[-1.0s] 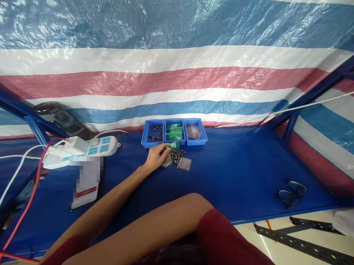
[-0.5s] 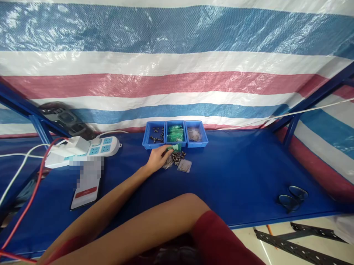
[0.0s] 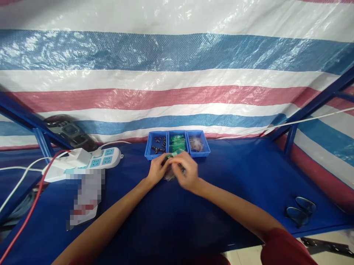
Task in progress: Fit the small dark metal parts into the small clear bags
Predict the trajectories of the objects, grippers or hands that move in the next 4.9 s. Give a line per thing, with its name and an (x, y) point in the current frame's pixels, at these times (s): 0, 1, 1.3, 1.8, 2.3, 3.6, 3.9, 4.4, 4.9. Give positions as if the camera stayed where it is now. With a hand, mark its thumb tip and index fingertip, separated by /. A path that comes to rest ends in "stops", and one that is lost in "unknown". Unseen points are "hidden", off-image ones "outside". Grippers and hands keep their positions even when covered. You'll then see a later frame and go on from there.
small clear bag with green contents: (172, 155) (175, 157) (174, 158) (175, 161) stops
right hand: (170, 167)/(165, 167) (180, 160)/(181, 164) (179, 160)/(179, 163) (178, 163)/(178, 166) (179, 162)/(178, 165) (181, 161)/(178, 161) (181, 162)/(178, 158) (182, 162)/(180, 161) (182, 162)/(178, 159)

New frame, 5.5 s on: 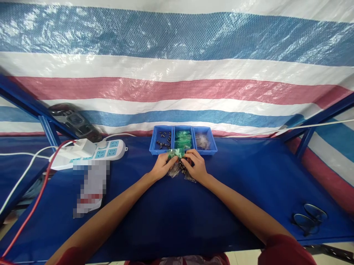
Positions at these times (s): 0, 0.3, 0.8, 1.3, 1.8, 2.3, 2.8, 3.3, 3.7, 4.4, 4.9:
left hand: (177, 157)/(176, 165) (178, 157)/(176, 161) (179, 157)/(177, 161) (178, 158)/(176, 160) (177, 159)/(178, 159) (178, 162)/(181, 159) (179, 161)/(179, 158) (176, 158)/(179, 158) (179, 160)/(179, 157) (175, 156)/(176, 153) (177, 157)/(179, 155)

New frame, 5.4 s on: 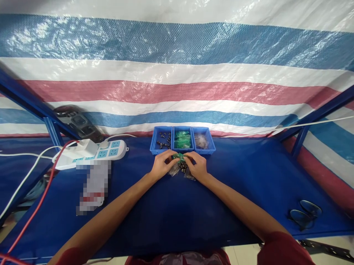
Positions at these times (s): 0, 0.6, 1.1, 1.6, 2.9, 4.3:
right hand: (186, 157)/(183, 157) (185, 159)/(181, 151) (181, 161)/(182, 160) (186, 157)/(187, 160) (187, 157)/(189, 161) (185, 158)/(184, 160)

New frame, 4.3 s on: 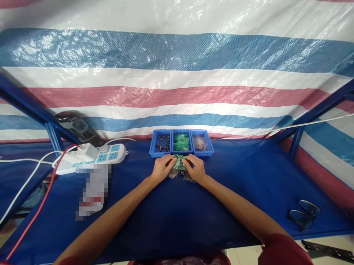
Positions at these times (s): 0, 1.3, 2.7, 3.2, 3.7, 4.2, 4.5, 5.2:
small clear bag with green contents: (180, 161) (180, 157) (181, 147) (180, 142) (182, 135) (181, 140) stops
left hand: (175, 160)/(176, 161) (175, 158)/(175, 160) (171, 156)/(168, 147) (170, 156)/(172, 153) stops
right hand: (184, 160)/(183, 163) (184, 159)/(185, 163) (184, 147)/(183, 148) (183, 146)/(185, 149) (187, 135)/(187, 137) (189, 143)/(183, 143) (186, 144)/(182, 143) (194, 174)/(196, 172)

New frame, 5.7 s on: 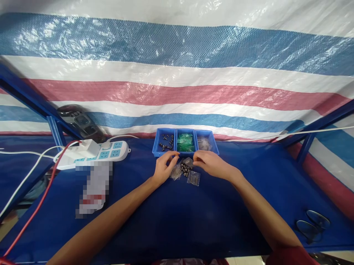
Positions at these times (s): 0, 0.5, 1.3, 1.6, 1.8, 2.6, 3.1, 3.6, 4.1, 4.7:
small clear zip bag: (189, 162) (183, 156) (185, 158) stops
right hand: (194, 163)/(196, 165) (186, 160)/(185, 161) (186, 159)/(184, 160) (186, 160)/(183, 158) (186, 159)/(183, 159) (187, 159)/(186, 160) (187, 160)/(185, 159) (187, 161)/(183, 159) (189, 161)/(184, 159) (186, 161)/(183, 158)

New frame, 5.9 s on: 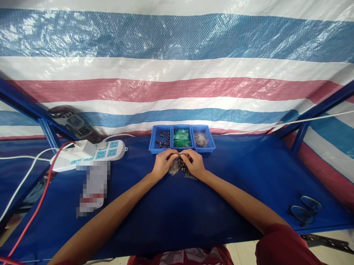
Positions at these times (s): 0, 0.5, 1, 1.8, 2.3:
left hand: (178, 155)/(178, 155) (178, 154)/(179, 156) (179, 156)/(180, 157) (181, 159)/(179, 162) (181, 161)/(179, 164)

